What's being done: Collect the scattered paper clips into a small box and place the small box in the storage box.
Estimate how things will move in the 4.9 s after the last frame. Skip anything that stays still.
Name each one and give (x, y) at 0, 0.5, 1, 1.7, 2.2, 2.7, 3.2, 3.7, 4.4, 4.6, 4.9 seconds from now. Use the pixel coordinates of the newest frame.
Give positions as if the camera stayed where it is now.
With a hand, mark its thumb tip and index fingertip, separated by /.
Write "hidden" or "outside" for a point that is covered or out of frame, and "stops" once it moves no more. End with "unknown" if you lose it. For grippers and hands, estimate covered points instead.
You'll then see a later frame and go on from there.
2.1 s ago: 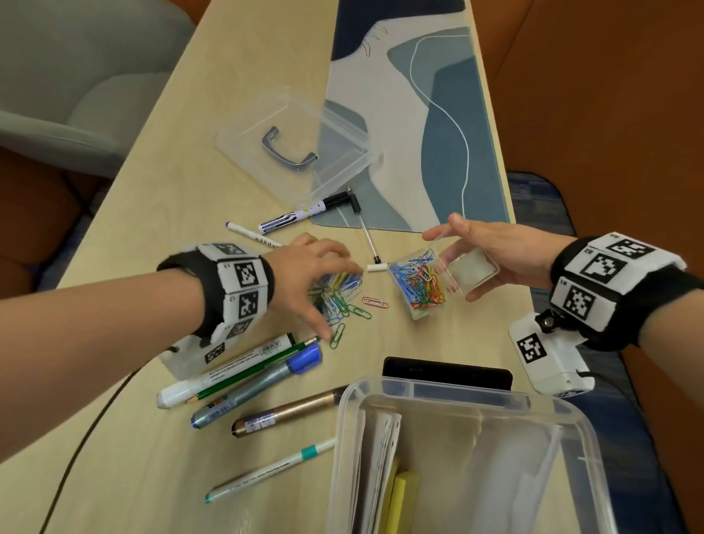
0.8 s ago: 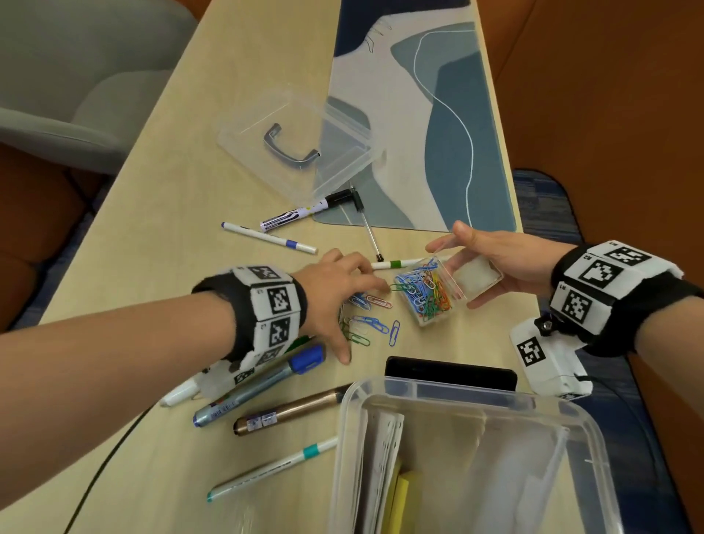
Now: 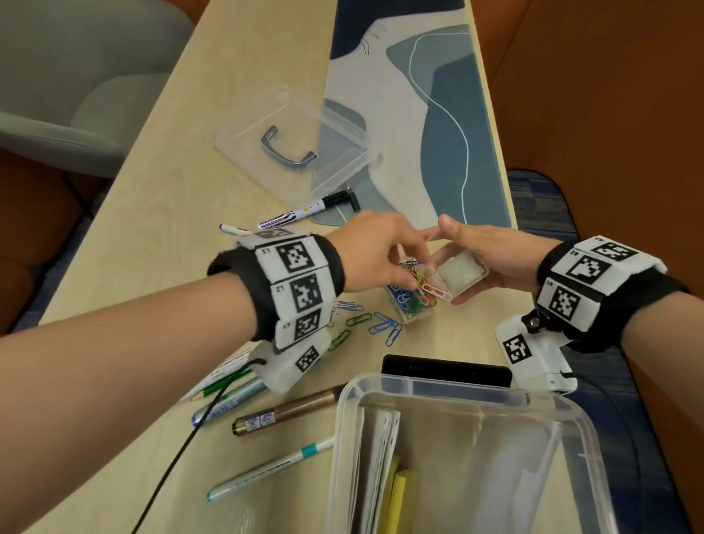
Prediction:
small clear paper clip box: (432, 285) (423, 285) (441, 258) (434, 260) (444, 253) (454, 250) (440, 256) (424, 262) (429, 269) stops
bunch of colored paper clips: (361, 319) (361, 319) (361, 319) (336, 298) (334, 299) (332, 301) (330, 302) (348, 312) (340, 308) (340, 308) (347, 312)
left hand: (419, 282)/(424, 259) (408, 283)/(418, 276) (395, 225)/(401, 246) (348, 316)/(360, 288) (385, 301)/(386, 269) (406, 316)/(420, 285) (327, 322)/(337, 265) (341, 323)/(351, 308) (398, 286)/(421, 257) (330, 331)/(354, 284) (345, 332)/(363, 307)
right hand: (437, 216)/(407, 243) (421, 218)/(397, 229) (452, 210)/(430, 221) (449, 187)/(413, 212) (462, 181)/(425, 219) (481, 175)/(435, 218) (457, 181)/(418, 223) (434, 187)/(402, 228) (426, 190)/(400, 235) (440, 194)/(411, 237) (437, 193)/(408, 236)

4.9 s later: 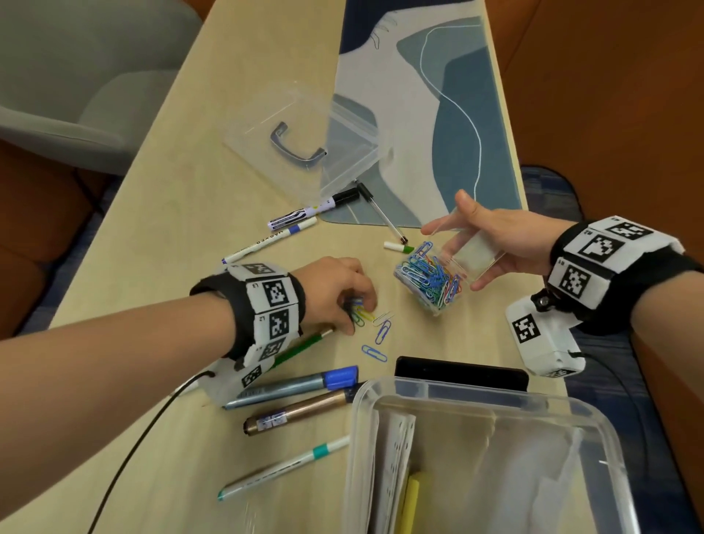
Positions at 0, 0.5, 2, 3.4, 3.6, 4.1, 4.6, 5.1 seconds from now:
small clear paper clip box: (444, 270) (444, 277) (450, 279) (447, 266) (449, 270) (487, 244) (523, 222) (489, 242)
bunch of colored paper clips: (359, 312) (410, 262) hidden hidden hidden hidden hidden hidden
left hand: (357, 331)/(374, 307) (403, 264)/(412, 252) (440, 279)/(447, 261) (384, 304)/(385, 300) (385, 279)/(389, 273) (373, 326)/(370, 305) (385, 305)/(376, 308) (436, 235)/(436, 232)
right hand: (452, 191)/(422, 235) (444, 197)/(417, 243) (453, 193)/(421, 244) (463, 208)/(440, 221) (464, 207)/(438, 229) (523, 182)/(476, 214) (571, 166)/(519, 195) (527, 178)/(484, 211)

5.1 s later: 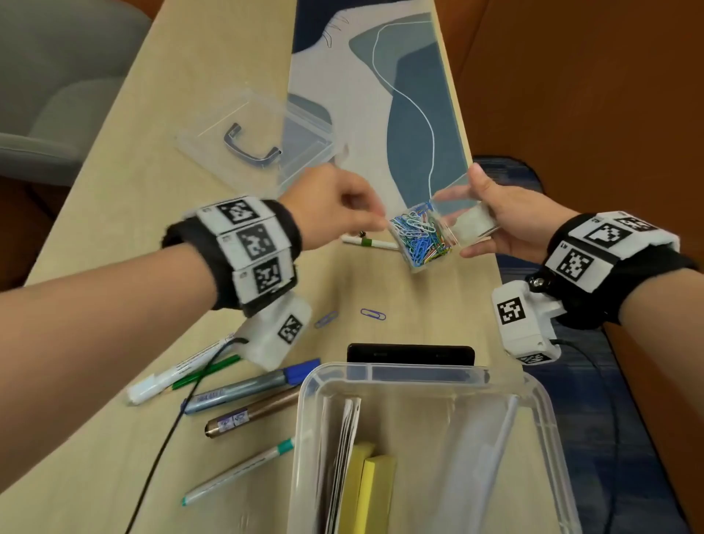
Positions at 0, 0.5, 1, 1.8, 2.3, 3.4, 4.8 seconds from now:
small clear paper clip box: (438, 229) (451, 231) (444, 238) (415, 236) (391, 191) (323, 246) (396, 255)
left hand: (384, 225)/(384, 222) (338, 319)/(338, 318) (373, 309)/(376, 301) (403, 213)/(402, 207) (334, 147)/(370, 176) (172, 319)/(207, 342) (362, 393)/(411, 393)
right hand: (466, 165)/(431, 199) (478, 170)/(443, 201) (462, 174)/(428, 206) (422, 161)/(396, 203) (402, 88)/(362, 164) (192, 257)/(163, 355) (316, 470)/(288, 393)

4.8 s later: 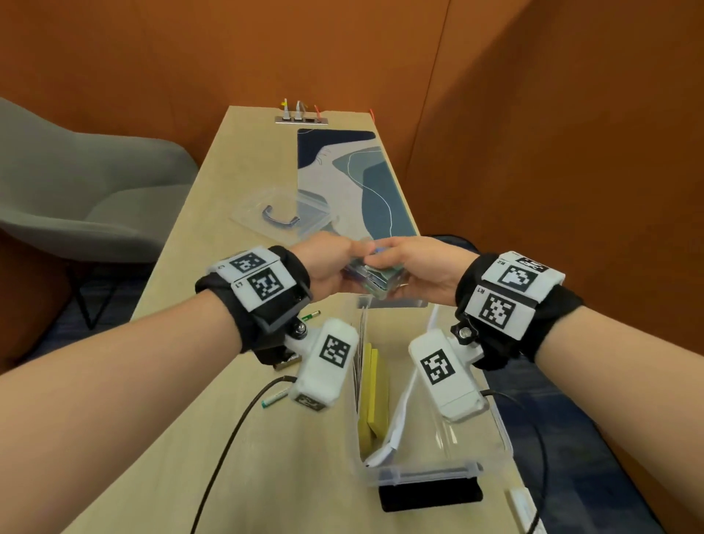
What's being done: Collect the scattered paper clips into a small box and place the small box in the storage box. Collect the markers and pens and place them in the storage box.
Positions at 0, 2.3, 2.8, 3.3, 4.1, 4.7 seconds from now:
small clear paper clip box: (376, 273) hidden hidden (386, 354) stops
gold marker: (305, 340) (305, 340) (305, 340) (305, 340) (305, 340) (308, 322)

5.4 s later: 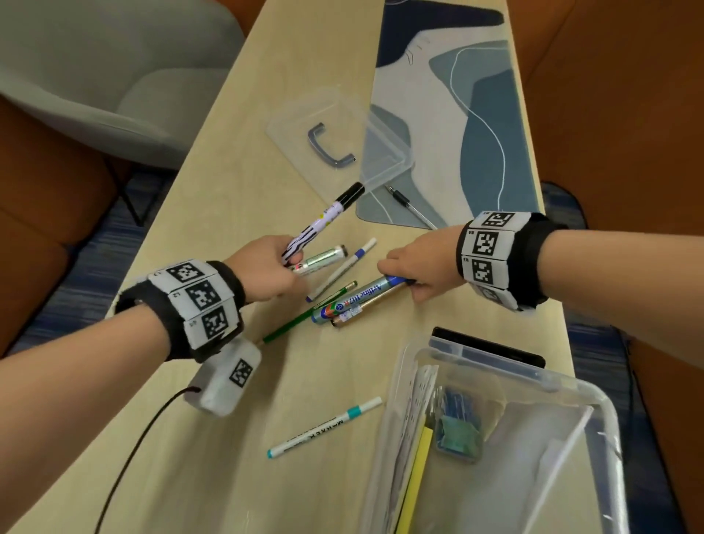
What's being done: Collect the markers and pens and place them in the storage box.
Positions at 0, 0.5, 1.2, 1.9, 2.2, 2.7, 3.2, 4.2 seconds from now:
black-capped marker: (323, 221) (415, 166) (572, 353) (630, 486) (622, 490) (689, 530) (632, 481) (694, 483)
white marker with black end: (313, 263) (377, 204) (451, 250) (531, 194) (567, 305) (555, 384) (512, 344) (554, 358)
blue-capped marker: (359, 299) (399, 218) outside (581, 349) (582, 370) (572, 357) (566, 359) (585, 361)
gold marker: (368, 304) (435, 222) outside outside outside outside outside outside
left hand: (303, 284)/(296, 267) (422, 268)/(405, 245) (489, 359)/(421, 350) (612, 328)/outside unknown
right hand: (407, 289)/(388, 271) (449, 202)/(434, 123) outside (651, 439)/(619, 419) (657, 458)/(630, 429) (656, 449)/(577, 401) (681, 475)/(646, 453) (698, 497)/(665, 450)

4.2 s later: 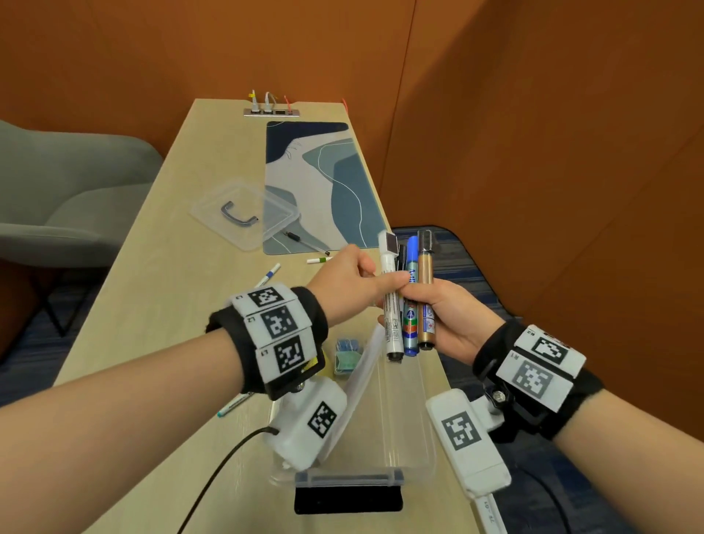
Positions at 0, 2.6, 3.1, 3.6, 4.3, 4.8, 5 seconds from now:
white marker with black end: (391, 295) hidden hidden (404, 450) hidden hidden hidden
blue-capped marker: (411, 295) hidden hidden (394, 468) hidden hidden hidden
gold marker: (426, 290) hidden (397, 432) (397, 432) hidden hidden hidden
white pen with blue band: (266, 276) (266, 276) (266, 276) (266, 276) (250, 247) (281, 323) (265, 277)
white pen with green band: (321, 260) (321, 260) (321, 260) (321, 260) (322, 258) (316, 228) (304, 229)
white pen with teal band: (234, 404) (234, 404) (234, 404) (234, 404) (234, 404) (254, 379) (239, 338)

